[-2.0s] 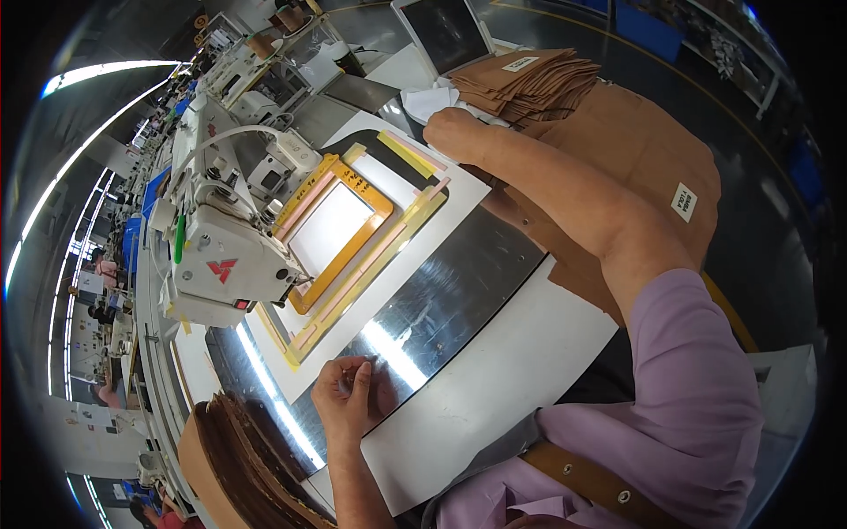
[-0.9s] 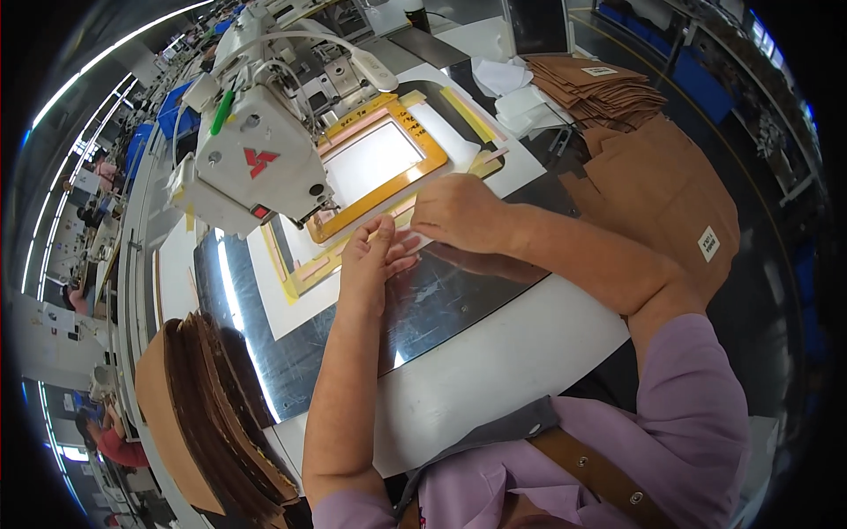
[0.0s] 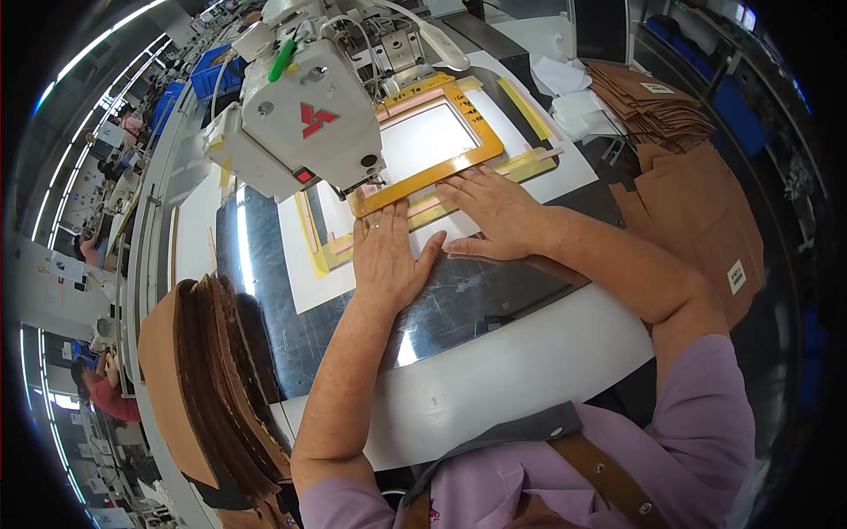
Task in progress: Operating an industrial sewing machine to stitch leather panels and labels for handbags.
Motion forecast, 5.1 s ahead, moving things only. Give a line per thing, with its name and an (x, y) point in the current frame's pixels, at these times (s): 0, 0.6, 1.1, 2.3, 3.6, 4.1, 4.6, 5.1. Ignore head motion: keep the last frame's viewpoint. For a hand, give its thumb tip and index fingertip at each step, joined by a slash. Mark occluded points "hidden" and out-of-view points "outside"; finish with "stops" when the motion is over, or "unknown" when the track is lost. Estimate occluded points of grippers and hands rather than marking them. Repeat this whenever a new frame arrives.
large brown leather panel: (163, 386) (163, 386) (163, 386) (163, 386) (375, 292) (485, 350) (472, 298) (479, 273)
right hand: (449, 249)/(443, 187) (458, 219)/(461, 169) (469, 212)/(477, 167) (489, 164)/(521, 135) (385, 267)/(348, 290) (488, 245)/(476, 204) (502, 191)/(525, 189) (510, 152)/(516, 157)

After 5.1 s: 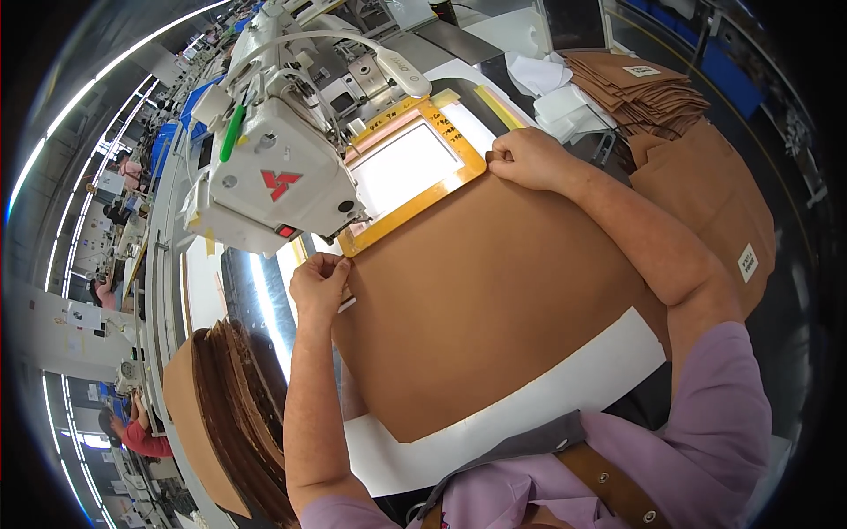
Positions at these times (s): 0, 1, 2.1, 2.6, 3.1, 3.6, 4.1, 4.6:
large brown leather panel: (479, 294) (406, 180) (405, 176) (413, 176) (406, 179) (394, 183) (398, 184) (406, 174)
left hand: (345, 260)/(341, 264) (306, 213)/(299, 205) (364, 309)/(328, 275) (352, 299)/(327, 271) (348, 297)/(332, 274) (355, 300)/(330, 278) (354, 301)/(329, 280) (341, 309)/(324, 293)
right hand: (495, 165)/(503, 168) (425, 80)/(423, 67) (519, 185)/(514, 146) (515, 182)/(512, 146) (526, 181)/(520, 152) (529, 178)/(523, 154) (530, 176)/(523, 152) (532, 161)/(536, 149)

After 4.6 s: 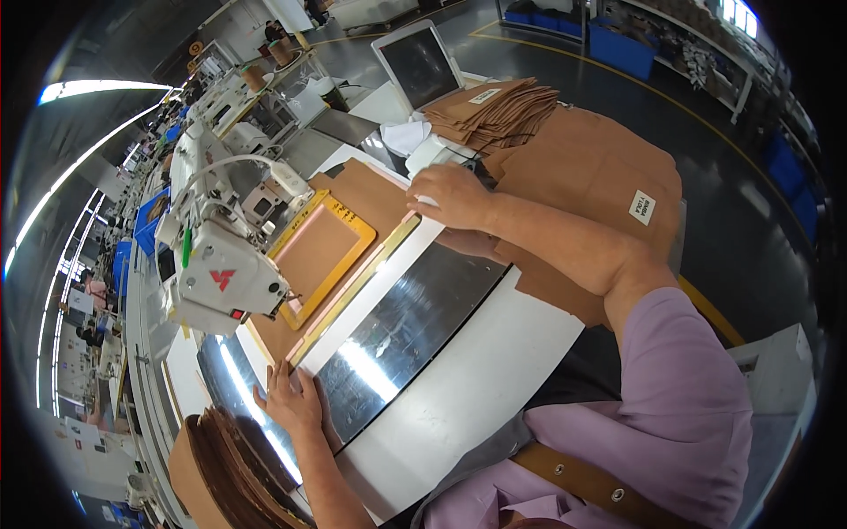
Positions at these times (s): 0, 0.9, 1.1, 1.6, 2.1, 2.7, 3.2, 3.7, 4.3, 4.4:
large brown leather panel: (324, 251) (368, 196) stops
small brown pocket piece with white label: (472, 102) (361, 223) (373, 307) (371, 271) (330, 265) (324, 261) (321, 265) (319, 263) (311, 275) (310, 275)
left hand: (301, 373)/(285, 363) (344, 312)/(329, 301) (352, 310)/(323, 293) (279, 308)/(275, 305) (282, 268)/(277, 275) (281, 260)/(276, 266) (269, 273)/(264, 275) (284, 285)/(279, 269) stops
right hand: (414, 210)/(415, 199) (384, 277)/(392, 265) (347, 313)/(343, 293) (328, 247)/(330, 242) (313, 232)/(316, 227) (325, 212)/(329, 207) (331, 210)/(327, 207) (311, 228)/(311, 219) (303, 297)/(288, 270) (305, 296)/(289, 271)

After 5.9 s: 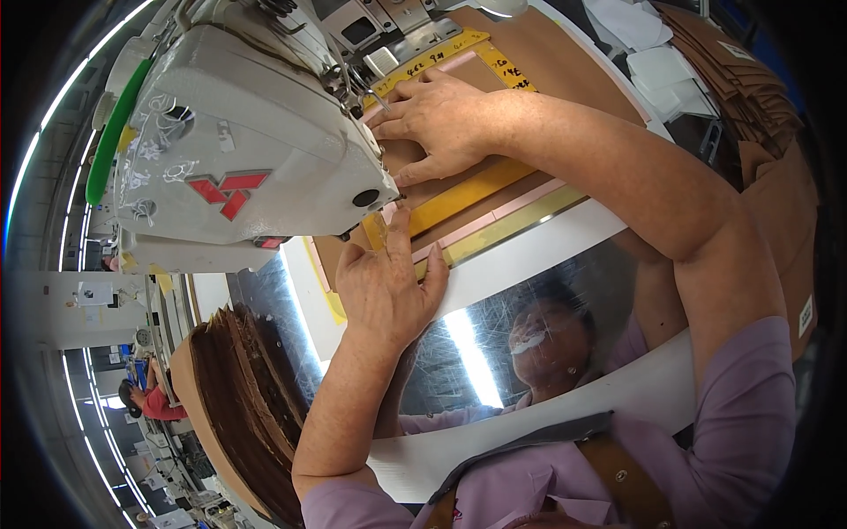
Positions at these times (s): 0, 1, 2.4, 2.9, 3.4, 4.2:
large brown leather panel: (562, 77) (562, 77) (549, 59) (561, 70) (583, 102) (615, 142)
small brown pocket piece with white label: (430, 161) (438, 146) (437, 135) (453, 159) (470, 190) (498, 236)
left hand: (431, 248)/(404, 209) (487, 236)/(429, 194) (477, 230)/(424, 188) (466, 262)/(418, 217) (470, 315)/(440, 260) (482, 312)/(451, 261)
right hand: (402, 186)/(380, 130) (420, 178)/(392, 123) (416, 177)/(391, 123) (412, 174)/(394, 137) (439, 202)/(410, 167) (462, 253)/(427, 209)

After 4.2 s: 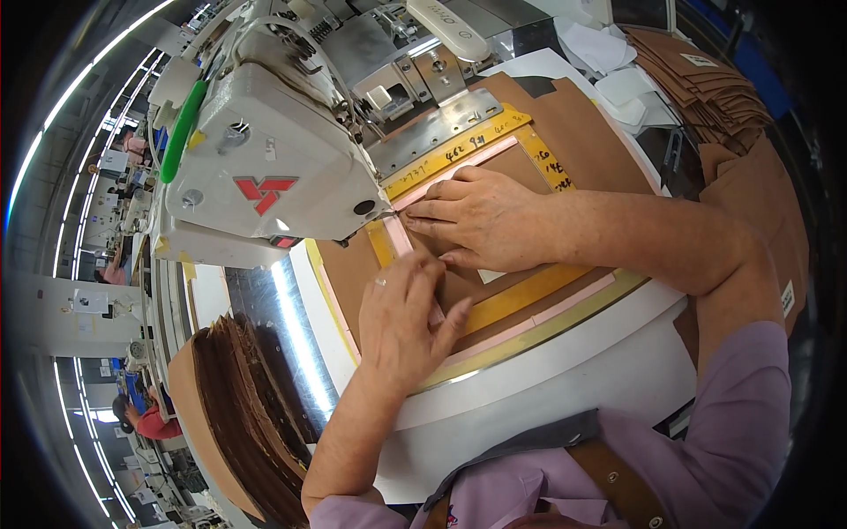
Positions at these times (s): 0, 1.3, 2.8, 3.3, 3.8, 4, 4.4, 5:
large brown leather panel: (576, 156) (558, 140) (480, 169) (466, 162) (498, 238) (499, 235) (502, 238) (507, 280)
small brown pocket piece with white label: (476, 245) (467, 234) (393, 275) (394, 280) stops
left hand: (465, 312)/(435, 267) (446, 292)/(425, 230) (403, 297)/(352, 246) (419, 273)/(411, 224) (439, 277)/(418, 223) (439, 277)/(417, 224) (439, 282)/(419, 225) (448, 301)/(417, 226)
right hand: (446, 261)/(414, 223) (502, 250)/(485, 188) (442, 281)/(427, 218) (450, 274)/(433, 227) (471, 172)/(472, 131) (465, 178)/(483, 152) (471, 167)/(490, 161) (477, 228)/(468, 213)

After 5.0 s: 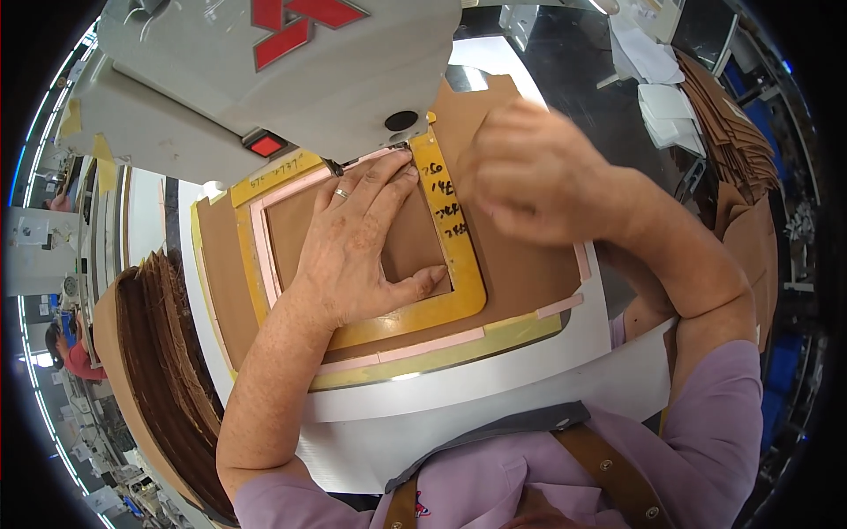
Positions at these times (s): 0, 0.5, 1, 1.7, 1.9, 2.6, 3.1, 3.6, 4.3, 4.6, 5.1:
large brown leather panel: (510, 264) (489, 151) (490, 147) (475, 123) (472, 113) (461, 79) (453, 66) (347, 132) (455, 94) (454, 93) (500, 139)
small brown pocket piece with white label: (368, 245) (363, 243) (363, 244) (338, 214) (333, 203) (325, 171) (310, 162) (321, 148) (321, 148) (455, 89) (494, 96)
left hand: (429, 272)/(411, 176) (411, 274)/(409, 178) (408, 247)/(415, 187) (417, 276)/(420, 231) (415, 262)/(419, 204) (393, 218)/(387, 167) (362, 237)/(342, 174) (227, 257)/(212, 230) (313, 206)/(282, 178) (328, 192)/(311, 185) (395, 281)/(372, 296)
right hand: (488, 196)/(486, 175) (477, 309)/(465, 287) (473, 312)/(465, 288) (463, 288)/(452, 250) (461, 275)/(442, 230) (449, 206)/(431, 155) (441, 192)/(423, 139) (455, 164)/(454, 106) (571, 101)/(594, 78) (565, 100)/(569, 87) (597, 124)/(597, 130)

